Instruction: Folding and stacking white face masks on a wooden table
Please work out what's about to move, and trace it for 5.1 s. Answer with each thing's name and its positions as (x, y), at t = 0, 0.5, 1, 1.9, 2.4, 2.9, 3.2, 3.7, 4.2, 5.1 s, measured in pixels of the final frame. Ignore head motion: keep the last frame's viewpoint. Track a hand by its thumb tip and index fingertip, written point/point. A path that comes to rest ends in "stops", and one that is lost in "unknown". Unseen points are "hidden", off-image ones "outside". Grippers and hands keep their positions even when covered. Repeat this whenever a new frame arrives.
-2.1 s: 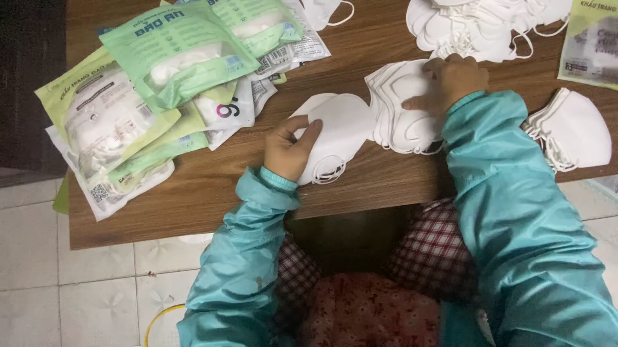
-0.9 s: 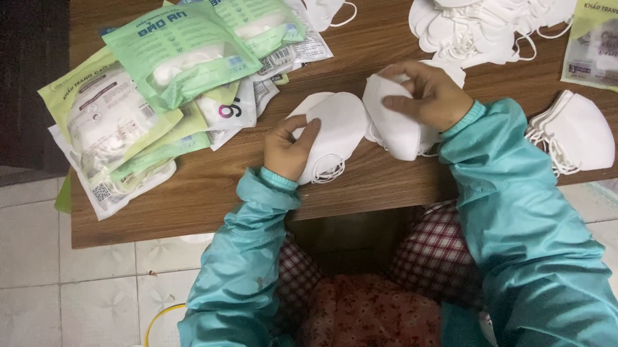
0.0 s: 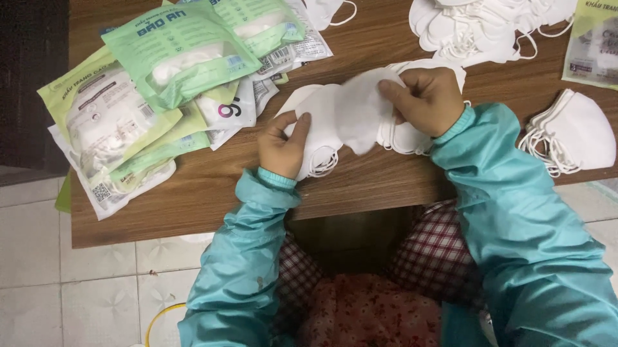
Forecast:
stack of white face masks: (317, 127) (314, 129) (312, 121) (310, 114) (336, 144) (339, 147) (337, 136) (335, 135) (334, 134) (330, 144)
white folded face mask: (367, 108) (357, 106) (364, 108) (343, 143) (343, 148) (344, 150) (342, 138) (340, 137) (339, 136) hidden
white folded face mask: hidden hidden hidden (424, 90) (424, 90) (424, 90) (424, 90) (424, 90) (418, 100) (341, 154)
left hand: (306, 119)/(304, 116) (307, 116)/(305, 114) (297, 111)/(297, 110) (297, 113)/(296, 111) (325, 129)/(326, 125) (334, 134)/(332, 129) (319, 127)/(315, 121) (316, 127)/(312, 121) (317, 126)/(314, 121) (321, 126)/(321, 121)
right hand: (385, 89)/(392, 105) (379, 93)/(385, 114) (391, 84)/(380, 57) (367, 121)/(363, 117) (359, 124)/(360, 122) (355, 126)/(357, 121) (394, 92)/(391, 77) (416, 107)/(435, 54) (431, 88)/(439, 54) (357, 123)/(353, 120)

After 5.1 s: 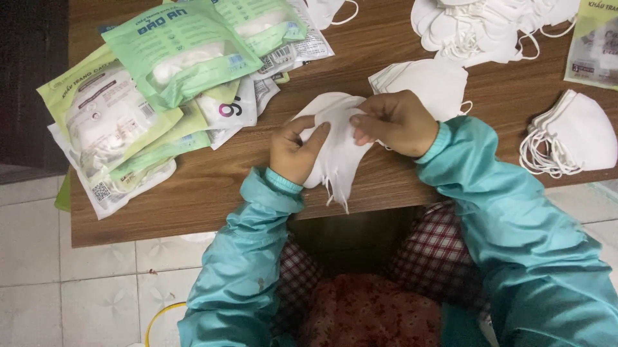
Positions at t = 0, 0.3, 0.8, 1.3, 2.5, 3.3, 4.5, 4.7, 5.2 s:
stack of white face masks: (331, 143) (335, 145) (338, 143) (334, 131) (314, 118) (324, 143) (327, 150) stops
white folded face mask: (342, 154) (341, 153) (343, 145) (338, 133) (319, 118) hidden hidden hidden hidden
white folded face mask: (430, 85) (430, 85) (430, 85) (430, 85) (391, 73) (322, 138) hidden hidden hidden
left hand: (322, 125)/(323, 119) (323, 129)/(327, 123) (325, 125)/(325, 121) (305, 118)/(305, 116) (282, 108)/(287, 113) (298, 123)/(302, 124) (307, 121)/(312, 123) (286, 128)/(308, 137) (290, 128)/(309, 131)
right hand: (359, 122)/(355, 119) (350, 119)/(352, 114) (357, 109)/(352, 90) (374, 102)/(374, 94) (418, 56)/(427, 49) (383, 161)/(331, 121) (342, 149)/(343, 122) (341, 155)/(349, 121) (340, 165)/(346, 126)

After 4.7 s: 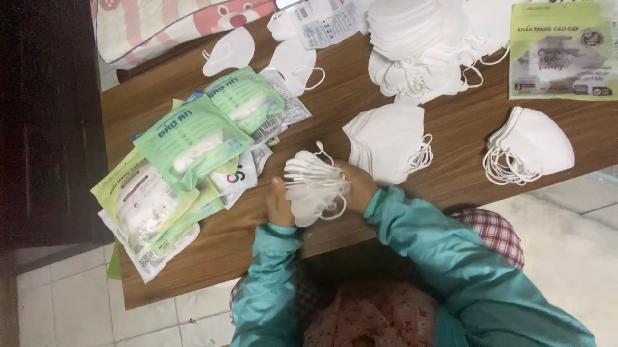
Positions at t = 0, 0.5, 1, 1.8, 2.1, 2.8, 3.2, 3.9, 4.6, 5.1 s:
stack of white face masks: (313, 186) (313, 190) (315, 195) (324, 198) (309, 188) (326, 214) (313, 198) stops
left hand: (277, 180)/(298, 182) (279, 181)/(297, 178) (275, 188)/(294, 185) (333, 197)/(316, 179) (298, 179)/(283, 172) (307, 189)/(314, 193) (297, 177)/(305, 184) stops
right hand: (321, 196)/(324, 168) (324, 203)/(324, 171) (320, 208)/(321, 176) (330, 207)/(329, 185) (327, 195)/(332, 166) (332, 212)/(328, 199) (338, 184)/(323, 171) (334, 189)/(326, 177) (329, 191)/(323, 179) (319, 189)/(314, 164)

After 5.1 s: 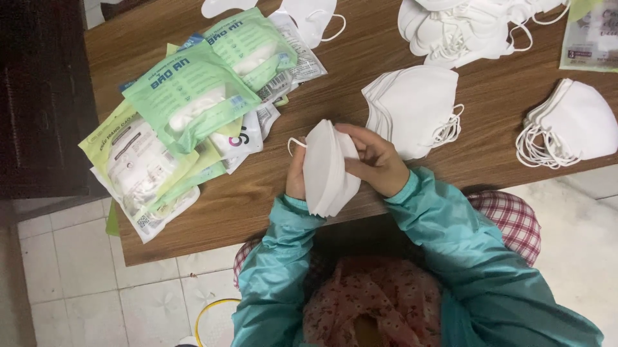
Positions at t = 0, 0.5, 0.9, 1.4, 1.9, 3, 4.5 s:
right hand: (336, 161)/(332, 132) (347, 163)/(343, 158) (347, 164)/(340, 147) (349, 168)/(344, 146) (342, 167)/(338, 129) (347, 162)/(338, 151) (348, 166)/(343, 137)

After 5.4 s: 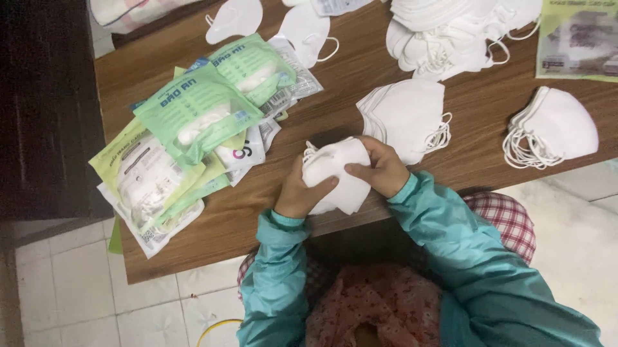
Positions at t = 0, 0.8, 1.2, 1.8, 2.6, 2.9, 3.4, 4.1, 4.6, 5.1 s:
stack of white face masks: (337, 174) (329, 171) (317, 180) (320, 185) (289, 199) (355, 180) (421, 124) (416, 122) (414, 122) (345, 175)
yellow-green mask pouch: (579, 39) (579, 39) (581, 17) outside (333, 171) (298, 189) (314, 178) (308, 178) (300, 173) (306, 191)
left hand: (343, 179)/(325, 159) (325, 172)/(318, 164) (309, 188)/(295, 178) (311, 193)/(298, 179) (280, 209)/(260, 204) (313, 193)/(289, 174) (323, 200)/(321, 176) (352, 176)/(334, 148) (337, 177)/(332, 160) (335, 173)/(337, 177)
right hand: (346, 168)/(345, 143) (519, 115)/(525, 100) (597, 90)/(596, 48) (591, 72)/(611, 51) (326, 161)/(306, 160) (373, 181)/(377, 162) (431, 133)/(442, 116) (425, 134)/(436, 121) (424, 137)/(435, 121) (363, 177)/(363, 155)

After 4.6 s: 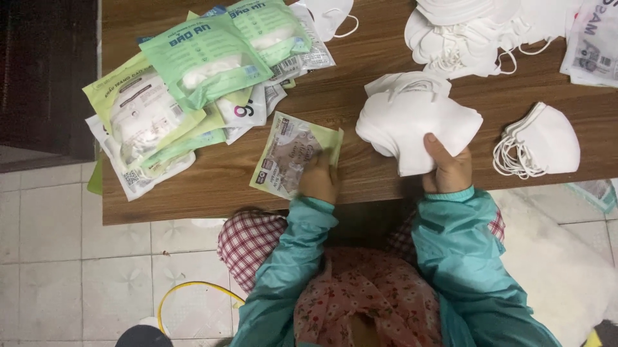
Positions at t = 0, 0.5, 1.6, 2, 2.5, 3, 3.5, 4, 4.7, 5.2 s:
stack of white face masks: (421, 122) (343, 165) (356, 183) (321, 172) (336, 180) (111, 85) (142, 108) stops
yellow-green mask pouch: (295, 157) (299, 176) (307, 166) (328, 168) (347, 177) (110, 94) (145, 105) stops
white folded face mask: (407, 111) (407, 111) (407, 111) (407, 111) (407, 111) (407, 111) (407, 111) (407, 111) (400, 117) (348, 140)
left hand: (332, 167)/(330, 149) (331, 163)/(333, 167) (339, 174)/(340, 158) (371, 189)/(382, 168) (301, 177)/(264, 146) (145, 124)/(128, 111) (246, 140)/(228, 92) (334, 149)/(334, 129) (331, 141)/(331, 125) (322, 136)/(328, 128)
right hand: (430, 138)/(442, 125) (362, 168)/(364, 148) (354, 188)/(354, 168) (346, 179)/(347, 161) (345, 153)/(344, 147) (374, 141)/(367, 134) (404, 123)/(403, 114) (405, 112)/(428, 76) (411, 96)/(415, 90) (363, 128)/(367, 121)

